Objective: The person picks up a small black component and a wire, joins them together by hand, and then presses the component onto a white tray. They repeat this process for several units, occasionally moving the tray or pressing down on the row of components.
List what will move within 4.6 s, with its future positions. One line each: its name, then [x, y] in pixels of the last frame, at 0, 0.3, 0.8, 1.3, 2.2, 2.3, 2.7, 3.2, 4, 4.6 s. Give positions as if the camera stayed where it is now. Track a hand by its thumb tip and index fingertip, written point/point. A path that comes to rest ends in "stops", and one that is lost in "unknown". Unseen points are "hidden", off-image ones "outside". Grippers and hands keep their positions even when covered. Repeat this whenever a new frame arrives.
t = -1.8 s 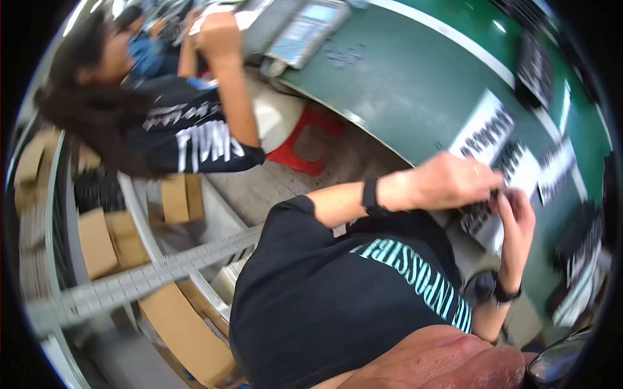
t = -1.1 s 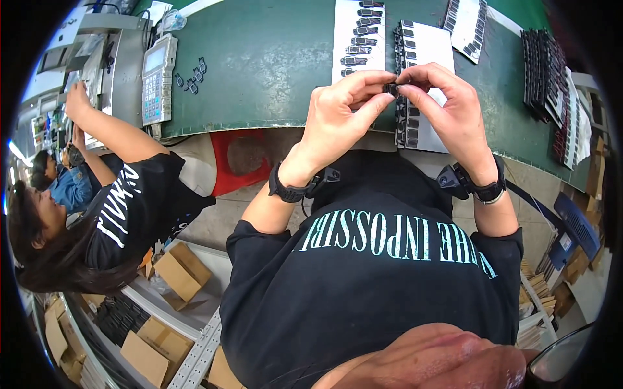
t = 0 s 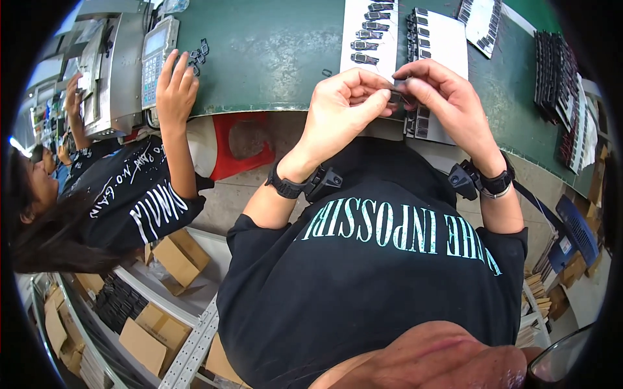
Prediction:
small black plastic component: [393, 92] [377, 86] [334, 76] [390, 67] stops
small black rectangular part with wire: [399, 88] [383, 86] hidden hidden hidden hidden hidden hidden hidden hidden
left hand: [382, 91]/[386, 84] [367, 84]/[370, 76] [341, 68]/[338, 61] [344, 65]/[341, 44] unknown
right hand: [408, 94]/[397, 76] [400, 87]/[390, 68] [386, 110]/[373, 85] [385, 106]/[374, 81] [404, 121]/[393, 92] [405, 123]/[394, 94] [410, 127]/[401, 97] [408, 130]/[400, 100] [406, 130]/[396, 99] [403, 128]/[393, 96]

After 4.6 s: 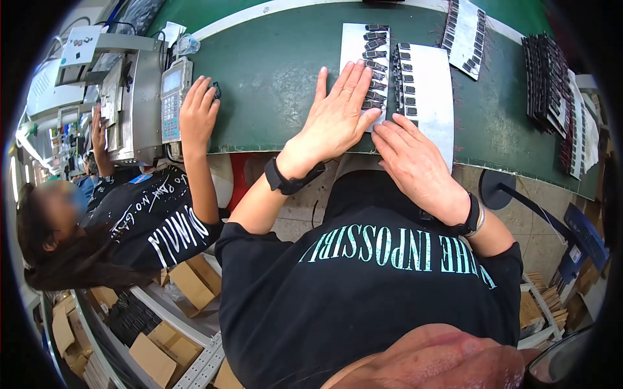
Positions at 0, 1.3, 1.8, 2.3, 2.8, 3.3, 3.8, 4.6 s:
white tray with a row of small black rectangular parts: [424, 102] [398, 65] [248, 21] [250, 31] stops
small black rectangular part with wire: hidden outside [416, 28] [388, 27] [440, 41] [438, 49] [441, 49] [533, 64]
pile of loose black plastic components: [207, 100] [207, 100] [207, 100] [207, 100] [207, 100] [207, 100] [209, 115] hidden
left hand: [376, 114]/[366, 71] [347, 115]/[359, 100] [246, 46]/[245, 34] [361, 111]/[364, 99] [373, 114]/[371, 85] [300, 93]/[278, 74] [272, 102]/[283, 83] [270, 65]/[269, 66]
right hand: [389, 161]/[376, 134] [446, 13]/[429, 2] [419, 31]/[413, 26] [398, 33]/[393, 22] [450, 48]/[442, 38] [446, 52]/[442, 47] [449, 52]/[446, 48] [547, 82]/[522, 52]

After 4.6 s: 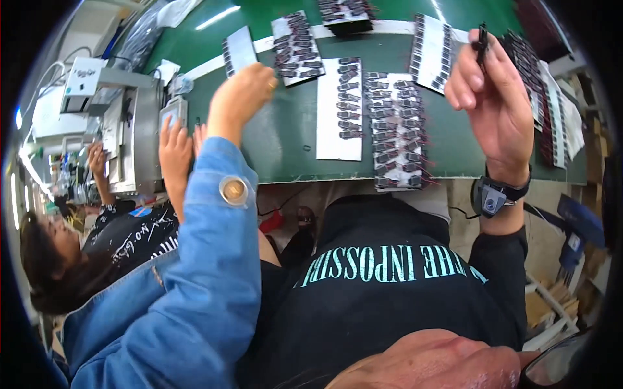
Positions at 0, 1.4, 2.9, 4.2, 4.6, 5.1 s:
white tray with a row of wired black components: [339, 108] [339, 108] [339, 108] [391, 107] [415, 135] [418, 146]
small black plastic component: [349, 134] [349, 134] [349, 134] [402, 147] [428, 174] [430, 182]
small black rectangular part with wire: [480, 46] [470, 80] [381, 56] hidden hidden hidden
pile of loose black plastic components: hidden [243, 124] [235, 134] stops
left hand: [258, 89]/[257, 90] [235, 129]/[232, 123] [357, 172]/[345, 143] [364, 167]/[341, 129] [396, 186]/[387, 151] [396, 155]/[376, 119]
right hand: [499, 60]/[467, 37] [475, 88]/[466, 77] [390, 56]/[384, 50] [425, 39]/[410, 38] [435, 76]/[425, 69] [494, 137]/[473, 107]

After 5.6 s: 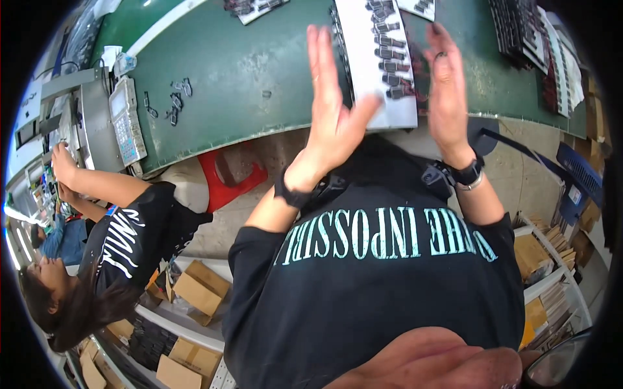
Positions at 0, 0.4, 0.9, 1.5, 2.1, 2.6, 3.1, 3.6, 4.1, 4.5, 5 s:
small black rectangular part with wire: hidden hidden hidden [429, 15] [500, 48] [483, 47] [466, 43] [467, 42] [468, 39] [472, 44] [391, 50]
pile of loose black plastic components: [177, 99] [177, 99] [177, 99] [177, 99] [177, 99] [232, 63] [252, 56] [258, 59] stops
small black plastic component: hidden hidden hidden hidden hidden hidden hidden hidden [274, 57] [268, 54] [380, 53]
left hand: [386, 95]/[330, 36] [386, 139]/[391, 88] [384, 145]/[383, 89] [282, 93]/[250, 68] [188, 90]/[155, 84] [262, 63]/[227, 44] [258, 64]/[253, 54] [295, 77]/[286, 65] [273, 67]/[264, 55] [274, 65]/[267, 51] [379, 68]/[374, 44]
right hand: [450, 52]/[428, 20] outside outside [439, 19]/[432, 7] [498, 47]/[489, 38] [488, 53]/[480, 41] [472, 48]/[469, 37] [471, 47]/[469, 37] [470, 45]/[468, 36] [477, 47]/[474, 35] [404, 54]/[397, 42]

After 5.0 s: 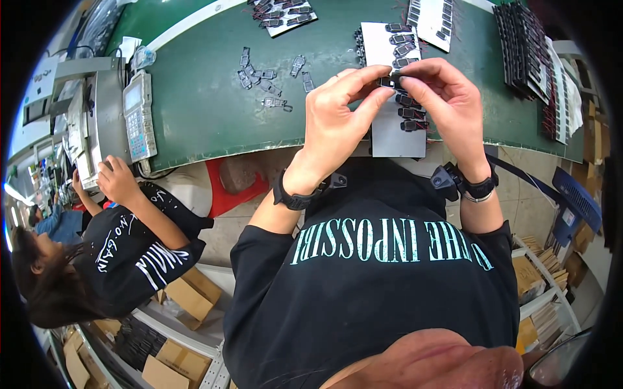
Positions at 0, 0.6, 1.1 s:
small black rectangular part with wire: [397, 79] [390, 91] [394, 107]
small black plastic component: [386, 81] [384, 91] [389, 106]
left hand: [385, 95]/[382, 72] [385, 104]/[385, 81] [384, 118]/[386, 94]
right hand: [409, 83]/[403, 71] [396, 92]/[395, 85] [401, 107]/[402, 101]

